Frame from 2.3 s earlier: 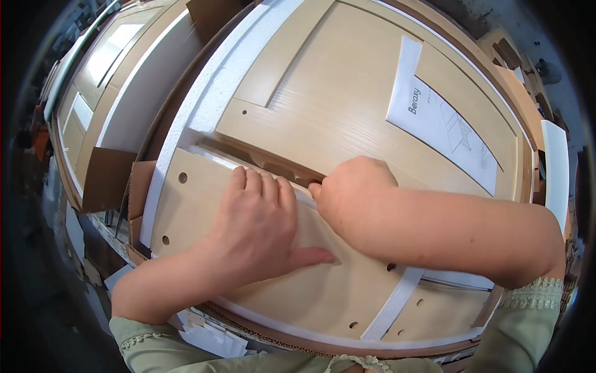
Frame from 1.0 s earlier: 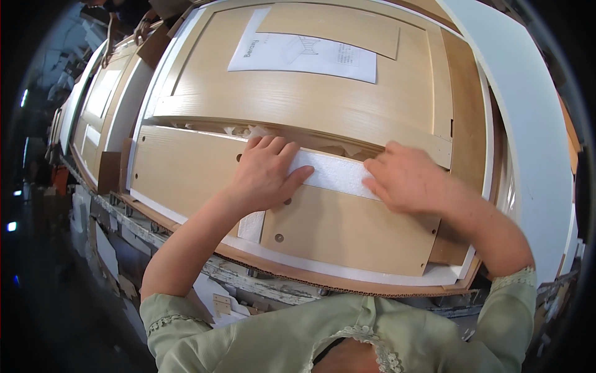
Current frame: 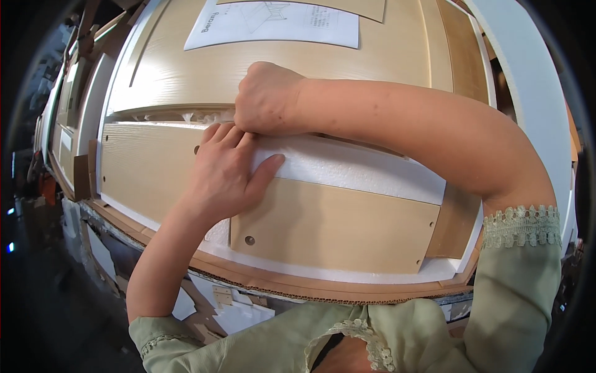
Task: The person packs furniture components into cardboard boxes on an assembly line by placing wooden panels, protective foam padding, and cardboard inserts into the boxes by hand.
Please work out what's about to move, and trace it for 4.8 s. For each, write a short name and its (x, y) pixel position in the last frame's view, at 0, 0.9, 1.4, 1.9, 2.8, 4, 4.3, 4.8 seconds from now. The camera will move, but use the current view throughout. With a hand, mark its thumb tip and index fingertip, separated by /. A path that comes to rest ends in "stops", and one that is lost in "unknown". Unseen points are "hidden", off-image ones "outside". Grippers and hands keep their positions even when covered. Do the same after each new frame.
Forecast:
left hand: (274, 158)/(258, 140) (273, 162)/(260, 134) (275, 161)/(260, 132) (275, 153)/(260, 124) (290, 339)/(286, 336) (211, 325)/(210, 321) (172, 286)/(169, 283) (106, 238)/(105, 235)
right hand: (264, 118)/(272, 118) (335, 132)/(331, 133) (326, 133)/(323, 137) (370, 130)/(363, 132) (378, 220)/(365, 177) (381, 120)/(392, 116) (377, 140)/(386, 140) (409, 152)/(425, 139)

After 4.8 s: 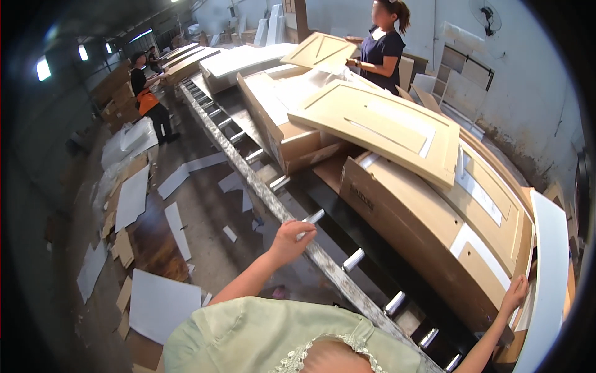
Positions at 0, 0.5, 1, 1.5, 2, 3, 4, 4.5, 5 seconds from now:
left hand: (312, 234)/(311, 230) (247, 194)/(247, 191) (201, 266)/(201, 267) (176, 229)/(178, 228) (177, 180)/(179, 178) (215, 86)/(215, 86) (253, 77)/(255, 78) (252, 77)/(252, 76) (252, 75)/(251, 73)
right hand: (516, 277)/(520, 274) (444, 231)/(446, 235) (438, 217)/(444, 228) (309, 247)/(320, 242) (231, 173)/(234, 164) (233, 88)/(233, 85) (272, 82)/(279, 81) (291, 63)/(294, 63) (278, 96)/(286, 100)

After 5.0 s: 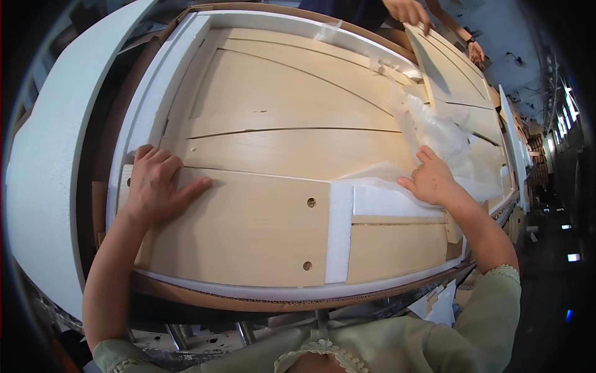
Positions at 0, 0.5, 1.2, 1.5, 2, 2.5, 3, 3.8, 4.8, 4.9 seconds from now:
thin translucent foam wrap: (438, 154) (431, 144) (440, 158) (441, 159) (447, 150) (424, 144) (421, 140) (416, 145) (424, 145) (422, 142)
left hand: (205, 178)/(178, 174) (264, 136)/(259, 113) (240, 115)/(247, 97) (232, 111)/(242, 88) (307, 237)/(299, 204) (299, 223)/(271, 190) (302, 227)/(274, 198) (310, 226)/(281, 197) (297, 225)/(256, 203) (299, 223)/(255, 202)
right hand: (402, 183)/(420, 180) (414, 155)/(416, 143) (441, 164)/(438, 157) (445, 164)/(438, 155) (438, 163)/(432, 155) (419, 153)/(416, 144) (418, 157)/(412, 149) (422, 156)/(416, 148) (418, 160)/(411, 151) (418, 159)/(410, 149)

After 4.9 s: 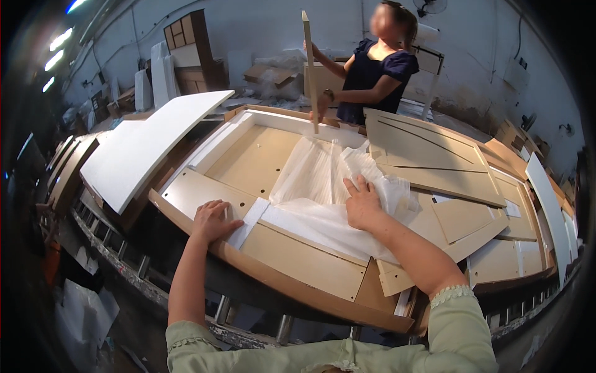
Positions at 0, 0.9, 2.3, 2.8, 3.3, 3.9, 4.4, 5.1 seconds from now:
large white foam sheet: (549, 210) (549, 210) (549, 210) (549, 210) (549, 210) (549, 210) (538, 218) (526, 240)
thin translucent foam wrap: (340, 191) (336, 207) (342, 187) (342, 187) (342, 187) hidden hidden hidden
left hand: (241, 223)/(227, 205) (207, 206)/(207, 211) (487, 283)/(494, 262) (469, 279)/(475, 253) (458, 286)/(470, 253) (499, 334)/(502, 326) (511, 327)/(510, 323) (532, 284)/(539, 273)
right hand: (354, 212)/(353, 208) (340, 194)/(333, 183) outside outside (509, 369)/(507, 369) (558, 282)/(548, 283) (557, 269)/(552, 266) (559, 271)/(554, 270)

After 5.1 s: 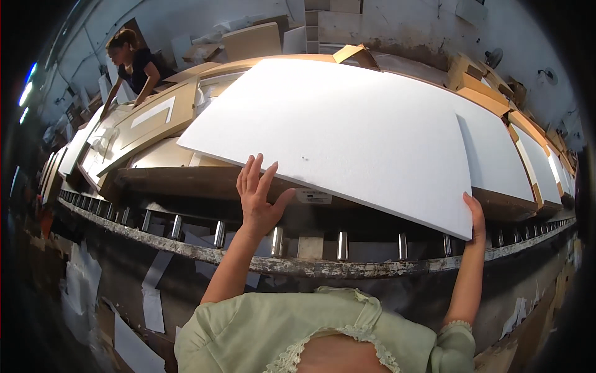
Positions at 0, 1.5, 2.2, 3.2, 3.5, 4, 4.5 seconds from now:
large white foam sheet: (345, 131) (328, 119) (249, 120) (249, 103) (207, 109) (298, 82) (298, 82)
large white foam sheet: (492, 154) (492, 154) (492, 154) (492, 154) (492, 154) (454, 145) (469, 145)
left hand: (288, 189)/(275, 165) (292, 209)/(287, 201) (240, 180)/(246, 179) (199, 155)/(200, 158) (177, 153)/(172, 151) (316, 137)/(303, 130) (279, 112)/(277, 104)
right hand: (466, 191)/(454, 188) (421, 151)/(408, 147) (379, 139)/(372, 140) (298, 122)/(297, 128) (318, 133)/(321, 130) (478, 178)/(484, 176) (497, 175)/(502, 180)

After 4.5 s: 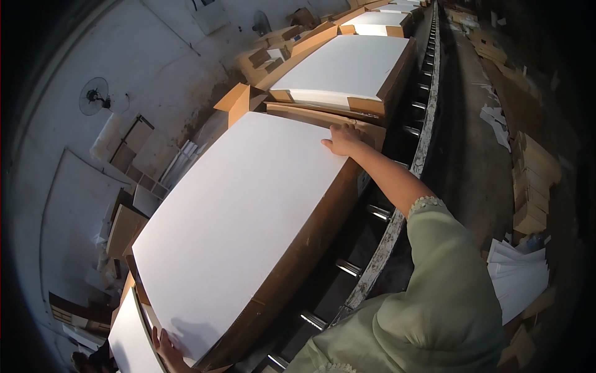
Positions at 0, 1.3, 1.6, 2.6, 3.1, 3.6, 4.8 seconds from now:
large white foam sheet: (237, 219) (328, 85) (284, 76) stops
long white foam strip: hidden (163, 314) (161, 314) (143, 319) (135, 306) (133, 311) (126, 322)
left hand: (163, 330)/(158, 325) (196, 320)/(196, 318) (180, 334)/(171, 325) (150, 329)/(151, 331) (191, 360)/(182, 342) (189, 366)/(181, 349) (180, 365)/(166, 352)
right hand: (324, 140)/(336, 130) (373, 115)/(348, 108) (239, 239)/(222, 242) (155, 329)/(139, 318) (134, 329)/(123, 312) (132, 335)/(121, 316) (129, 337)/(122, 324)

